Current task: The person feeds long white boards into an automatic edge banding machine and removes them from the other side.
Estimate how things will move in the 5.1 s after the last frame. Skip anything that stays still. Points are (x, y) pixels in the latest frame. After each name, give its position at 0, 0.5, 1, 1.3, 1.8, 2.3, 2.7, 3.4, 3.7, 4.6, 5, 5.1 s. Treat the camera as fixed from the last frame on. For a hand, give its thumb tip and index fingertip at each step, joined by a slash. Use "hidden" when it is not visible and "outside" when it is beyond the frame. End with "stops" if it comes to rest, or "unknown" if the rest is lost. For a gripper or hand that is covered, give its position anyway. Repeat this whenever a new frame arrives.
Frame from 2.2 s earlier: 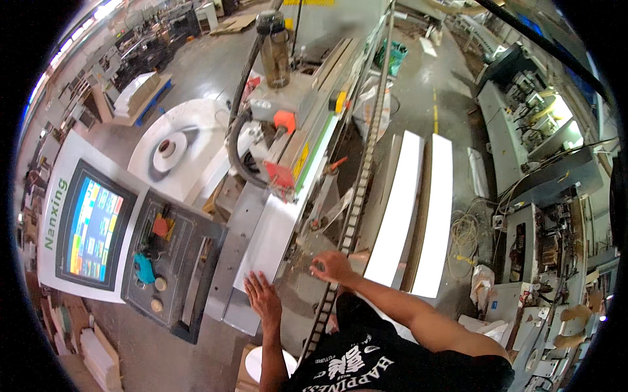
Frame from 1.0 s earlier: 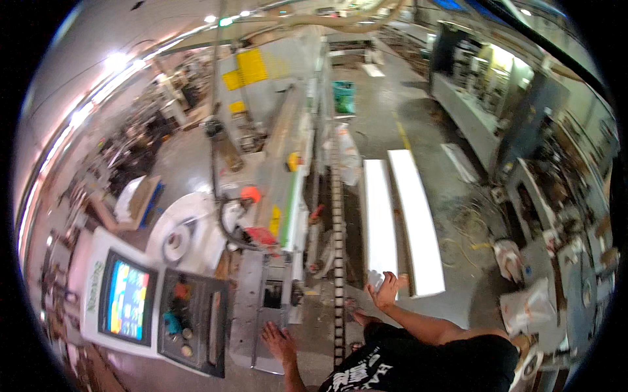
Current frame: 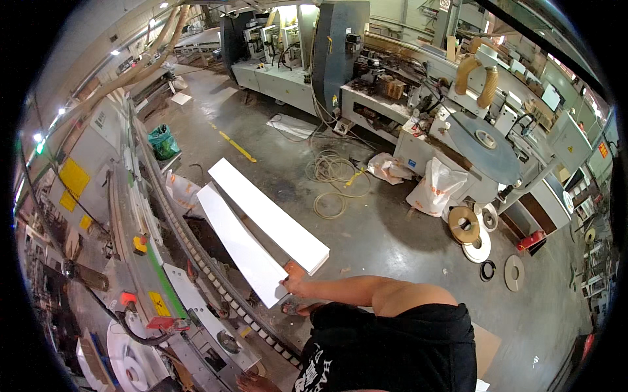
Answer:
long white board: (238, 245) (239, 287) (249, 311) (264, 331) (268, 380) outside (251, 391) (226, 364) (222, 359) (202, 337) (198, 331) (198, 330)
left hand: (248, 370)/(236, 373) (264, 352)/(272, 343) (271, 388)/(267, 385) outside outside outside outside outside (254, 377)/(240, 383) (244, 369)/(231, 372) (220, 346)/(207, 348) (215, 342)/(203, 344)
right hand: (280, 282)/(284, 283) (277, 340)/(280, 342) (242, 259)/(242, 273) (248, 283)/(251, 292) (257, 359)/(265, 362) (218, 356)/(224, 345) (223, 358)/(226, 345) (207, 334)/(212, 325) (196, 310)/(198, 306) (230, 329)/(228, 322) (227, 330)/(226, 323) (224, 326)/(222, 318)

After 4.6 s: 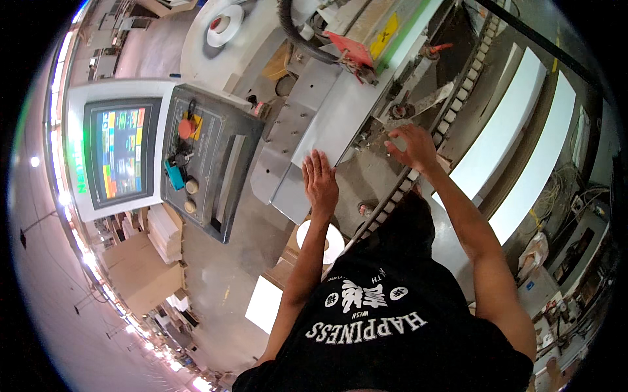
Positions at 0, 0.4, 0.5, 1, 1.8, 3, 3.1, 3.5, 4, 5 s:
long white board: (355, 101) (361, 90) (363, 89) hidden hidden hidden hidden hidden hidden hidden
long white board: (500, 132) (500, 132) (500, 132) (492, 125) (465, 137) (327, 208) (320, 205) (304, 190) (302, 186) (324, 149)
left hand: (333, 169)/(321, 153) (353, 128)/(342, 112) (356, 121)/(344, 104) (358, 161)/(343, 138) (375, 192)/(381, 188) (274, 270)/(285, 276) (271, 270)/(283, 275) (257, 257)/(267, 261) (295, 235)/(273, 227) (334, 173)/(314, 158)
right hand: (388, 144)/(395, 135) (385, 142)/(392, 132) (390, 137)/(398, 126) (452, 182)/(468, 200) (428, 196)/(419, 195) (357, 188)/(357, 195) (344, 187)/(345, 195) (348, 150)/(352, 148) (362, 130)/(366, 123) (396, 66)/(404, 57)

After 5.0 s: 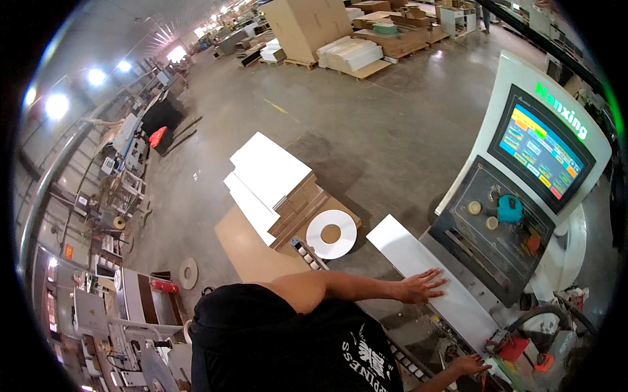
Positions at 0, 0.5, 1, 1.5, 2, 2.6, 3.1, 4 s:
long white board: (442, 289) (470, 319) (486, 342) (482, 331) hidden hidden hidden hidden
long white board: outside outside outside outside outside outside outside (397, 347)
left hand: (428, 304)/(445, 292) (430, 318)/(452, 302) (426, 303)/(442, 296) (451, 328)/(468, 318) (435, 313)/(451, 302) (437, 313)/(453, 302) (412, 329)/(416, 325) (375, 252)/(369, 254)
right hand: (489, 365)/(490, 366) (453, 356)/(465, 354) (426, 347)/(431, 349) (425, 348)/(430, 349) (384, 378)/(378, 381) (368, 374)/(368, 380) (380, 376)/(381, 368) (403, 382)/(399, 369)

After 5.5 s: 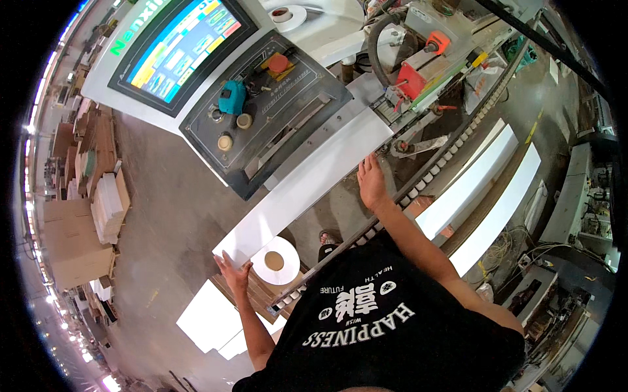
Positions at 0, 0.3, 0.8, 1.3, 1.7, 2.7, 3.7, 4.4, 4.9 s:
long white board: (309, 180) (321, 169) (348, 145) (373, 132) (391, 123) (407, 122) hidden hidden hidden
long white board: (473, 185) (473, 185) (473, 185) (473, 185) (473, 185) (460, 173) (413, 187) (337, 208) (303, 194)
left hand: (251, 262)/(221, 251) (258, 255)/(228, 245) (284, 233)/(254, 220) (315, 202)/(284, 189) (321, 193)/(315, 176) (351, 160)/(338, 143) (335, 204)/(337, 207) (236, 265)/(242, 265) (216, 256)/(221, 259)
right hand: (375, 156)/(370, 155) (386, 152)/(378, 149) (415, 128)/(411, 119) (445, 95)/(437, 99) (446, 171)/(449, 170) (425, 216)/(420, 219) (460, 191)/(443, 189) (376, 195)/(368, 203) (349, 169)/(356, 171)

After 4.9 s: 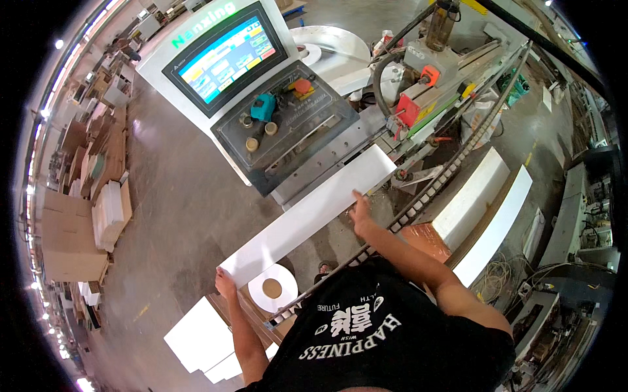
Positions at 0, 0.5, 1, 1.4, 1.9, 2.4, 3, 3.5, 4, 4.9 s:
long white board: (309, 215) (307, 205) (312, 200) (329, 190) (354, 168) (373, 152) (381, 146) hidden hidden hidden
long white board: (498, 225) (498, 225) (498, 225) (498, 225) (498, 225) (498, 225) (498, 225) (499, 227) (490, 222) (487, 216)
left hand: (219, 267)/(222, 272) (229, 264)/(216, 264) (254, 273)/(227, 261) (273, 258)/(243, 248) (302, 234)/(271, 224) (314, 222)/(315, 205) (353, 185)/(353, 171) (406, 214)/(403, 199) (417, 230)/(410, 212) (424, 213)/(415, 215)
right hand: (354, 190)/(359, 195) (373, 164)/(381, 173) (381, 167)/(379, 172) (405, 156)/(398, 158) (423, 126)/(419, 135) (432, 191)/(429, 187) (481, 280)/(473, 284) (455, 275)/(446, 270) (450, 260)/(437, 250) (463, 262)/(457, 260)

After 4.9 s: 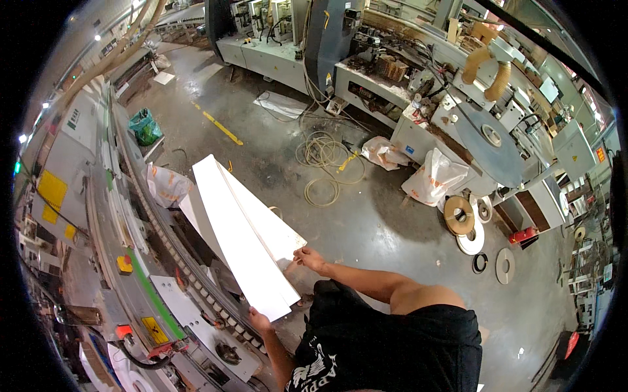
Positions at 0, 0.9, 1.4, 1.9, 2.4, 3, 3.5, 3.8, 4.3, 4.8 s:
long white board: (237, 240) (257, 330) outside outside outside outside (213, 376) (209, 365) (203, 360) (196, 347)
long white board: (263, 230) (247, 224) stops
left hand: (249, 306)/(255, 308) outside outside outside outside outside (258, 383)/(241, 387) (234, 369)/(218, 372) outside (235, 369)/(222, 375)
right hand: (293, 253)/(293, 256) (255, 283)/(259, 287) (261, 370)/(273, 370) (218, 362)/(220, 349) (221, 361)/(224, 350) (220, 352)/(221, 347) (192, 327)/(196, 323) (187, 317)/(187, 308) (227, 335)/(227, 326) (228, 336)/(227, 330)

